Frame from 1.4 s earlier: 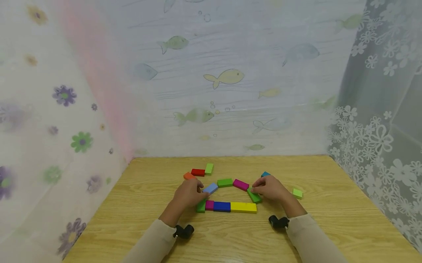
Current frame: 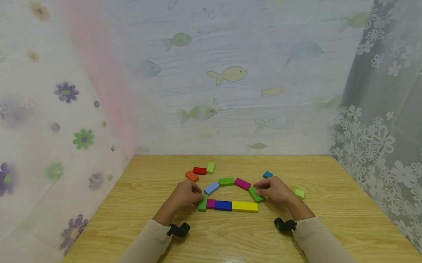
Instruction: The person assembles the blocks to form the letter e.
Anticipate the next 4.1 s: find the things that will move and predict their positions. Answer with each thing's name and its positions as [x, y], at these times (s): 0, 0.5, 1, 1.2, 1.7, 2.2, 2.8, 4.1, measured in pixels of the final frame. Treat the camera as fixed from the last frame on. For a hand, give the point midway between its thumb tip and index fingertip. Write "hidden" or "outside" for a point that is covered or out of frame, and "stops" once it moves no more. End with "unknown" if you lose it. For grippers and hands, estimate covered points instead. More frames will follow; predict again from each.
left hand: [202, 196] [202, 195] [203, 196] [203, 196] [201, 191] [204, 202] [199, 195] [191, 182]

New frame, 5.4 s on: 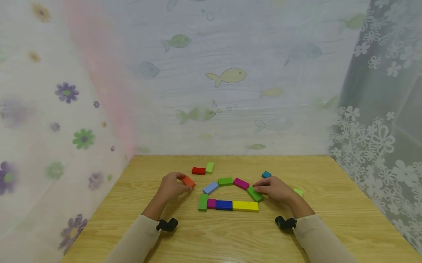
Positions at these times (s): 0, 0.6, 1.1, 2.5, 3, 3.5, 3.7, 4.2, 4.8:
orange block: [189, 182] [192, 188] [197, 200] [206, 220] stops
left hand: [187, 182] [191, 190] [196, 201] [204, 225] [203, 226] [203, 225] [203, 225] [203, 225] [201, 209]

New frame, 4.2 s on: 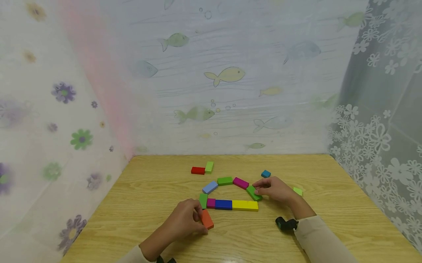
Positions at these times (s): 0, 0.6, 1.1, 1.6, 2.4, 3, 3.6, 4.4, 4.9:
left hand: [203, 225] [200, 209] [197, 193] [198, 179] [201, 167] [200, 169] [198, 171] [199, 171] [203, 170]

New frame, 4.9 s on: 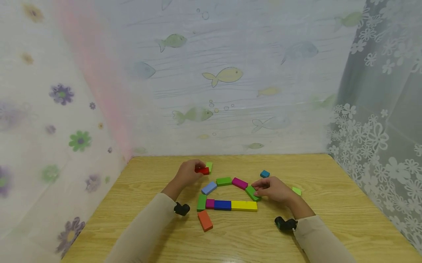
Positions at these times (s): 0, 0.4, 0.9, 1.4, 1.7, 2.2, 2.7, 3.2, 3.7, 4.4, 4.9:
red block: [202, 171] [205, 176] [206, 177] [210, 183] [213, 188] [217, 201] [216, 212] [217, 224] [221, 233] stops
left hand: [202, 171] [206, 176] [207, 178] [210, 184] [213, 189] [216, 203] [216, 213] [217, 225] [221, 233] stops

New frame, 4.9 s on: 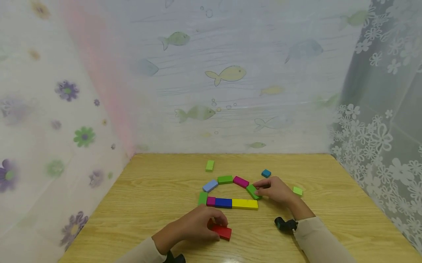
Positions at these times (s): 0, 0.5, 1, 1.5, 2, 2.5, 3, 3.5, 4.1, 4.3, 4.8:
long light green block: [210, 165] [210, 165] [210, 165] [210, 165] [210, 165] [210, 165] [211, 165] [211, 165] [215, 162] [219, 163] [225, 172]
left hand: [222, 232] [222, 232] [206, 198] [201, 193] [204, 177] [204, 172] [207, 170] [205, 171] [207, 167] [212, 170] [221, 178]

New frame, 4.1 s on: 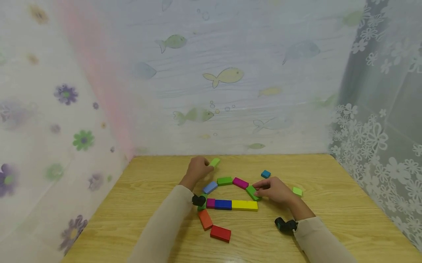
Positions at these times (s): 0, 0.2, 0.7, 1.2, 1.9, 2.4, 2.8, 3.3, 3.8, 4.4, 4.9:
long light green block: [214, 163] [217, 164] [224, 173] [227, 183] [233, 199] [242, 216] [242, 224] [245, 234] stops
left hand: [206, 168] [211, 171] [220, 179] [222, 188] [227, 204] [235, 219] [236, 228] [238, 237] stops

